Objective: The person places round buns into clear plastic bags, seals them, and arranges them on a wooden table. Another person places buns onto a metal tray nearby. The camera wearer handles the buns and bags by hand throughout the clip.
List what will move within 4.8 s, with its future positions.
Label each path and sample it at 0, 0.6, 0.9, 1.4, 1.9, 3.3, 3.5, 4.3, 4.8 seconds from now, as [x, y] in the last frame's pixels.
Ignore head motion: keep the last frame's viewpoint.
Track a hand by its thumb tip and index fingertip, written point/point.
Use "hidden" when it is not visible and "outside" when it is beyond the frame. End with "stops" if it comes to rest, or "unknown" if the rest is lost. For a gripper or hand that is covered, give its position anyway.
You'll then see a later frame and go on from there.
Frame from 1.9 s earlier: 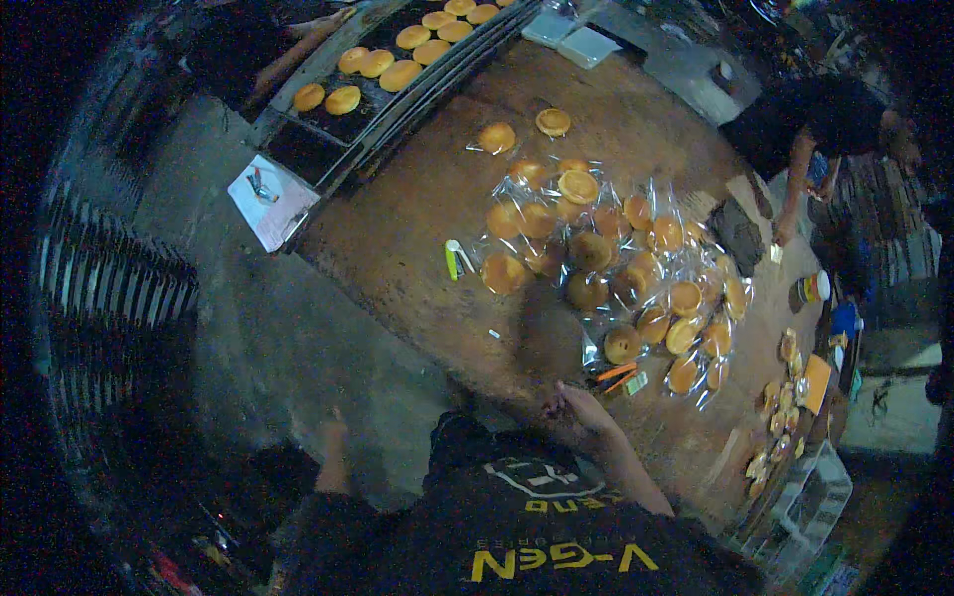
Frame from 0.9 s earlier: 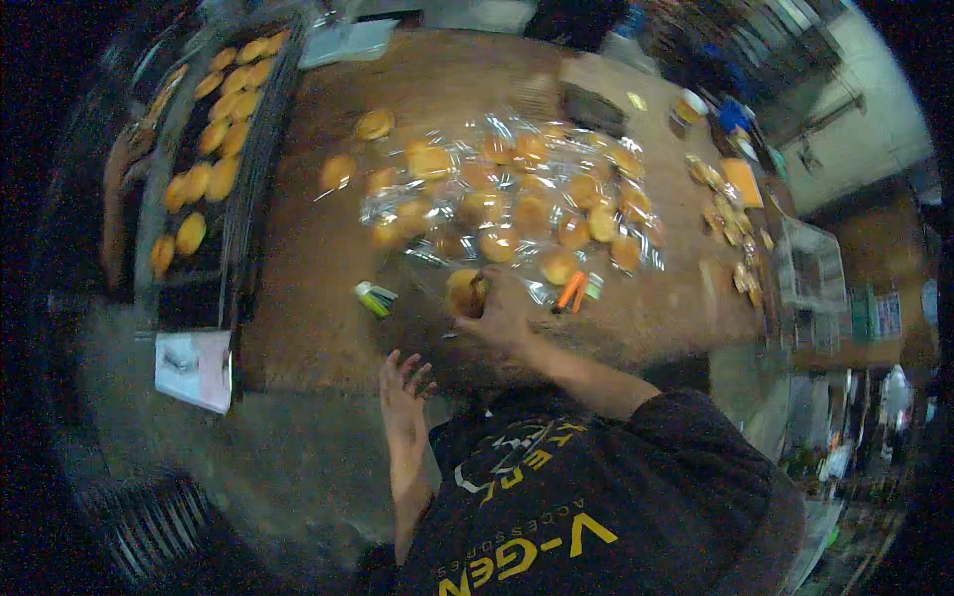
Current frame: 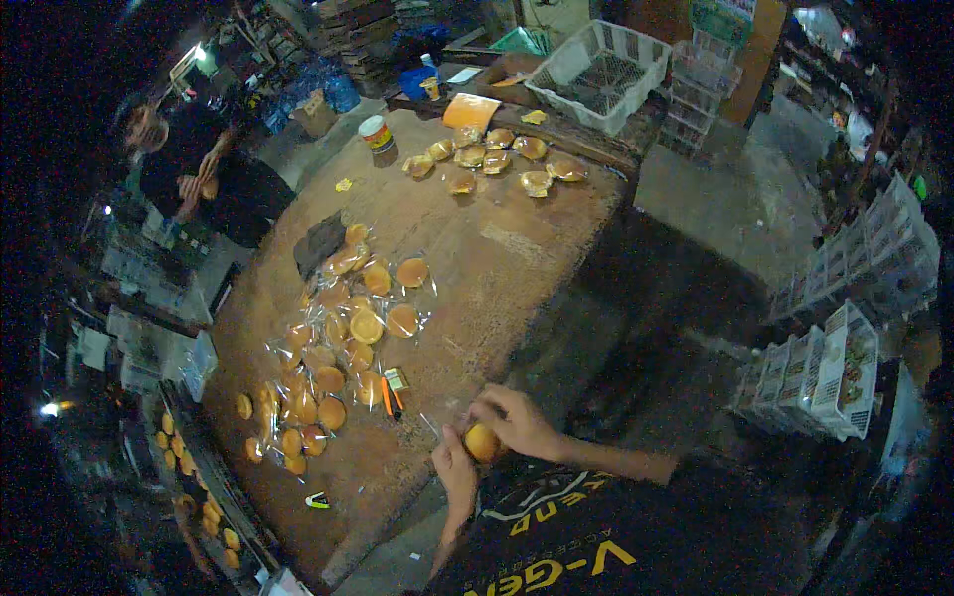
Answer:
bun in clear plastic bag: [480, 443] [633, 373] [588, 382] [461, 435] [394, 415] [505, 152] [490, 172] [499, 202] [485, 230]
left hand: [452, 429]/[476, 432] [592, 342]/[608, 353] [544, 347]/[569, 356] [482, 417]/[422, 391] [408, 407]/[411, 393] [493, 160]/[489, 164] [478, 177]/[475, 180] [484, 210]/[478, 214] [467, 242]/[462, 247]
right hand: [478, 408]/[483, 411] [631, 323]/[619, 341] [590, 344]/[588, 326] [469, 388]/[463, 391] [410, 403]/[404, 382] [509, 153]/[506, 152] [528, 123]/[530, 117] [543, 129]/[543, 124] [546, 119]/[548, 115]

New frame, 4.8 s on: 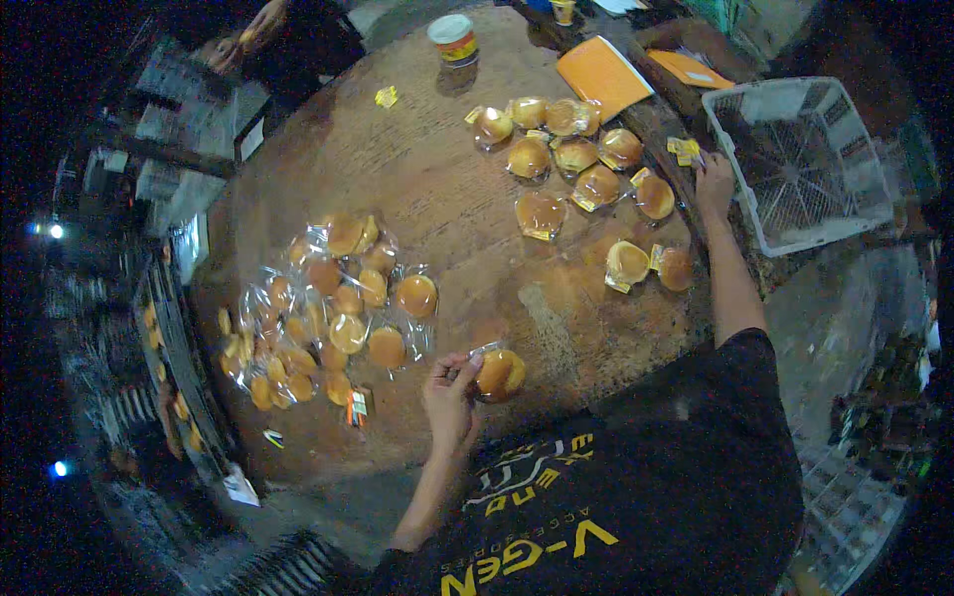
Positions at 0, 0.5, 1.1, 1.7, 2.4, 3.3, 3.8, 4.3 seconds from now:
bun in clear plastic bag: [499, 374] [436, 479] [394, 525] [359, 494] [316, 492] [275, 473] [306, 461] [319, 472]
green and white stapler: [274, 438] [274, 438] [274, 438] [274, 438] [274, 438] [276, 421] [285, 425] [323, 401]
small yellow label: [698, 159] [569, 322] [381, 506] [346, 476] [304, 477] [270, 466] [289, 462] [309, 457]
left hand: [474, 361]/[465, 362] [420, 463]/[415, 457] [379, 507]/[378, 501] [345, 485]/[345, 479] [304, 484]/[304, 482] [273, 469]/[272, 479] [298, 453]/[294, 463] [311, 462]/[305, 469]
right hand: [696, 162]/[702, 156] [517, 355]/[519, 339] [381, 515]/[374, 505] [343, 481]/[346, 475] [300, 475]/[306, 469] [269, 419]/[273, 412] [269, 425]/[279, 427] [316, 409]/[317, 395]

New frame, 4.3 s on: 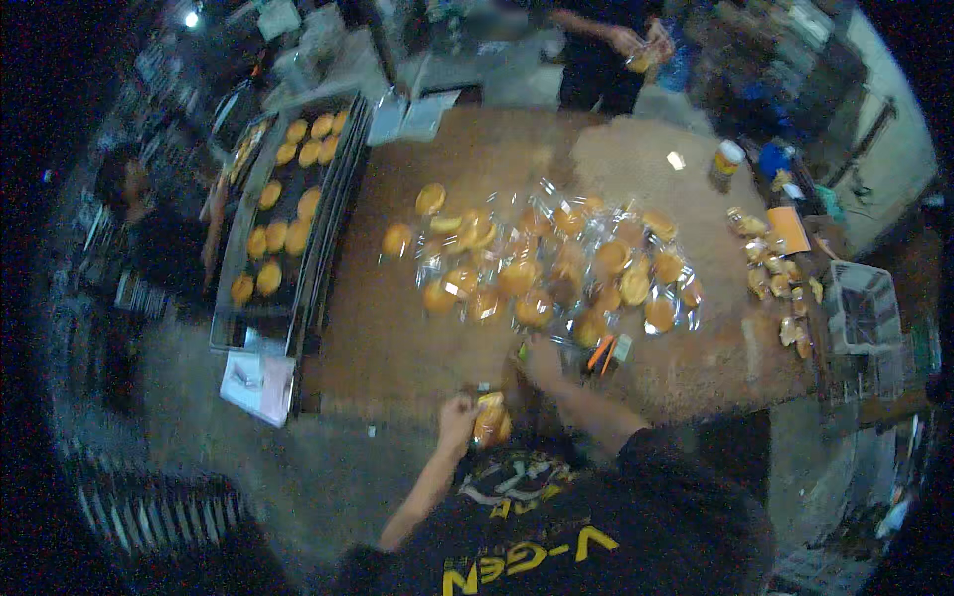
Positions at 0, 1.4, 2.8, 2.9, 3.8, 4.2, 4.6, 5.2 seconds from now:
bun in clear plastic bag: hidden hidden [511, 380] [505, 393] [557, 368] [499, 361] [446, 356] [516, 325]
left hand: [483, 407]/[470, 413] [437, 355]/[442, 364] [508, 377]/[512, 360] [499, 369]/[507, 369] [536, 345]/[561, 350] [479, 336]/[497, 332] [435, 356]/[438, 331] [507, 316]/[479, 262]
right hand: [511, 354]/[522, 340] [612, 327]/[601, 332] [550, 364]/[544, 371] [544, 366]/[539, 374] [591, 328]/[581, 331] [520, 349]/[513, 344] [463, 344]/[457, 333] [533, 299]/[530, 288]

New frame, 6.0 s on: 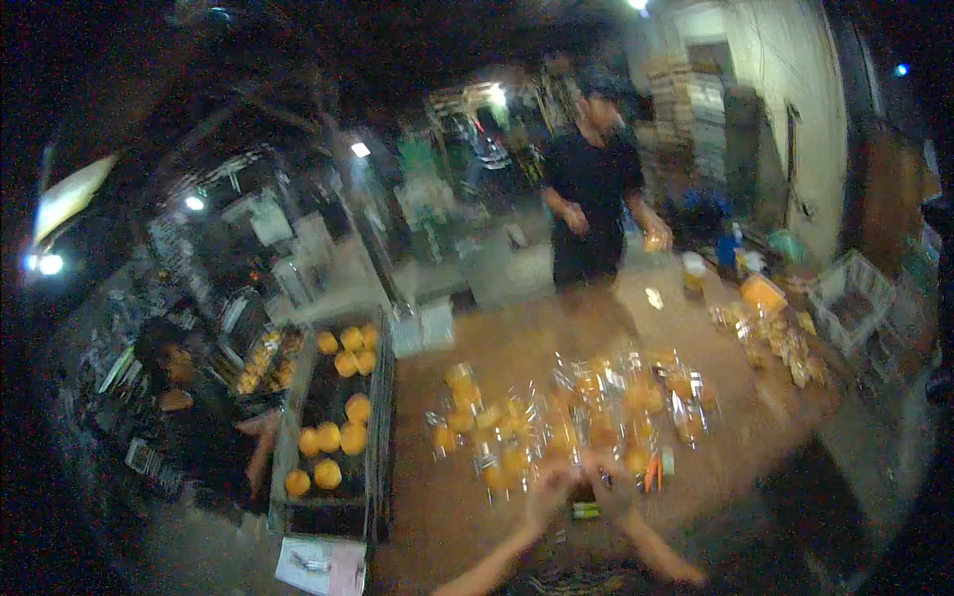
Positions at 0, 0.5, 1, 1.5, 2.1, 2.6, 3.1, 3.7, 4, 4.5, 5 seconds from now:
bun in clear plastic bag: [581, 489] [595, 538] [596, 564] [567, 579] [597, 546] [718, 464] [729, 420] [726, 418] [725, 417] [726, 411] [725, 406]
left hand: [578, 476]/[575, 471] [592, 520]/[593, 514] [580, 554]/[558, 550] [549, 568]/[529, 568] [587, 529]/[572, 526] [703, 450]/[690, 448] [715, 409]/[706, 408] [713, 408]/[705, 408] [711, 405]/[703, 406] [714, 398]/[706, 401] [712, 394]/[706, 396]
right hand: [588, 469]/[586, 461] [605, 520]/[602, 508] [601, 521]/[598, 515] [671, 460]/[672, 466] [765, 477]/[766, 480] [803, 337]/[805, 336] [799, 329]/[801, 320] [801, 328]/[804, 331] [792, 327]/[799, 328] stops

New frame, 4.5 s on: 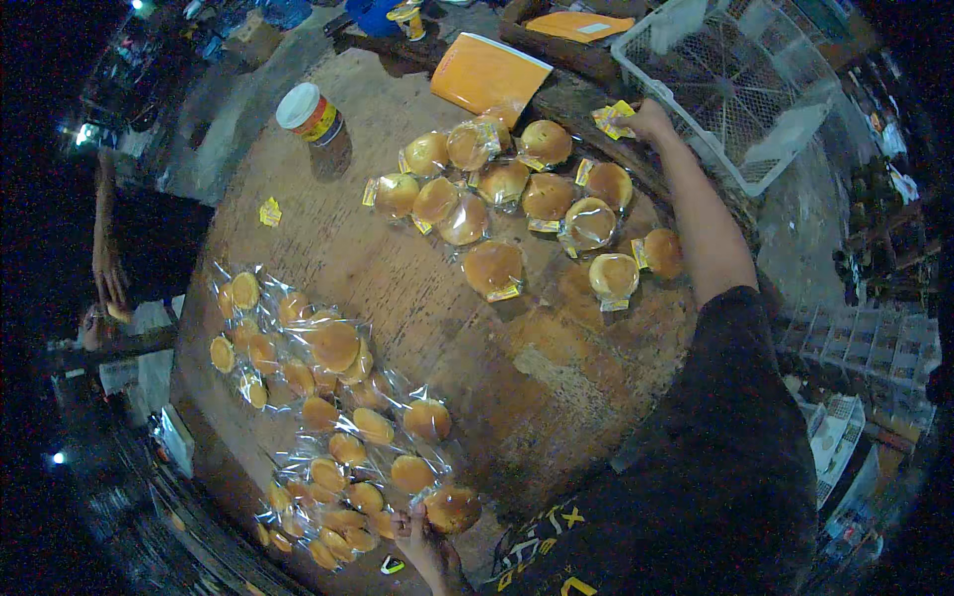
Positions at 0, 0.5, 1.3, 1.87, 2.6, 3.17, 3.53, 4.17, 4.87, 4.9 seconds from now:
bun in clear plastic bag: [452, 508] [446, 503] [442, 501] [438, 504] [437, 500] [428, 509] [452, 521] outside outside outside
bunch of yellow labels: [614, 119] [614, 119] [607, 123] [622, 110] [591, 146] [586, 168] [490, 380] [387, 579] stops
left hand: [419, 505]/[409, 513] [413, 501]/[404, 506] [408, 503]/[400, 505] [404, 504]/[401, 510] [406, 500]/[402, 504] [396, 511]/[393, 516] [430, 521]/[424, 531] outside outside outside
right hand: [611, 123]/[628, 115] [612, 122]/[627, 113] [605, 130]/[620, 113] [625, 104]/[627, 106] [595, 147]/[598, 124] [601, 139]/[594, 124] [492, 330]/[486, 307] [391, 571]/[391, 560] [391, 583]/[386, 570] [392, 581]/[386, 569]

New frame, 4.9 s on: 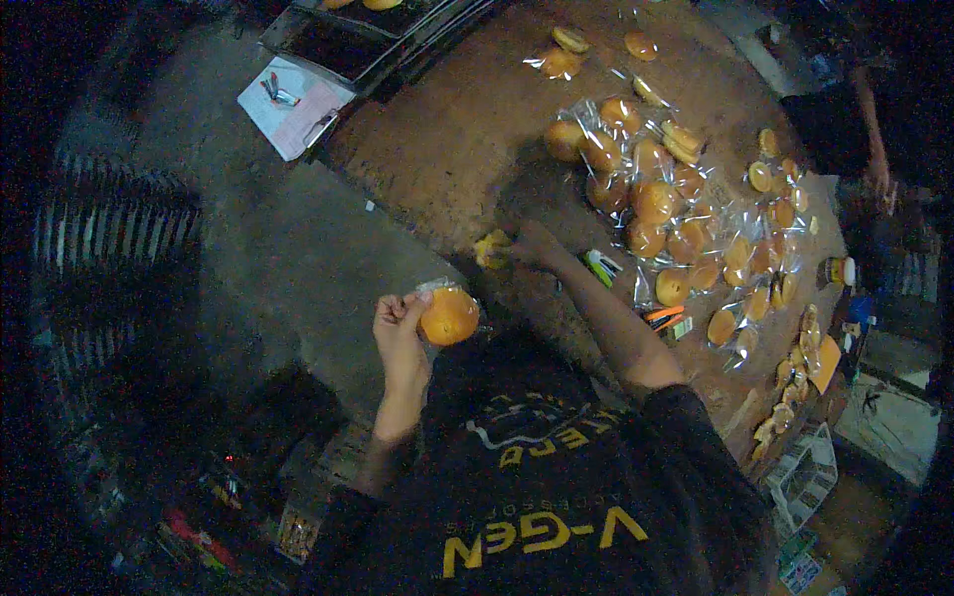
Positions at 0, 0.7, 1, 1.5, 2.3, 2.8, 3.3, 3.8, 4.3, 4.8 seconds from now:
bun in clear plastic bag: [449, 316] [462, 318] [455, 291] [418, 255] [420, 231] [431, 258] [447, 279] [459, 277] [466, 248] [472, 249]
small yellow label: hidden [520, 237] [525, 241] [532, 242] [532, 243] [517, 219] [475, 237] [492, 249] [499, 239] [506, 244]
left hand: [422, 303]/[399, 317] [434, 295]/[410, 307] [436, 266]/[412, 270] [415, 223]/[392, 216] [424, 199]/[404, 194] [438, 228]/[421, 217] [464, 255]/[440, 242] [478, 250]/[454, 237] [483, 230]/[464, 212] [491, 236]/[490, 219]
right hand: [497, 258]/[502, 242] [531, 253]/[528, 232] [539, 252]/[534, 234] [531, 256]/[551, 237] [533, 250]/[554, 236] [514, 232]/[523, 225] [482, 245]/[492, 232] [492, 261]/[501, 244] [497, 239]/[503, 231] [502, 244]/[506, 244]

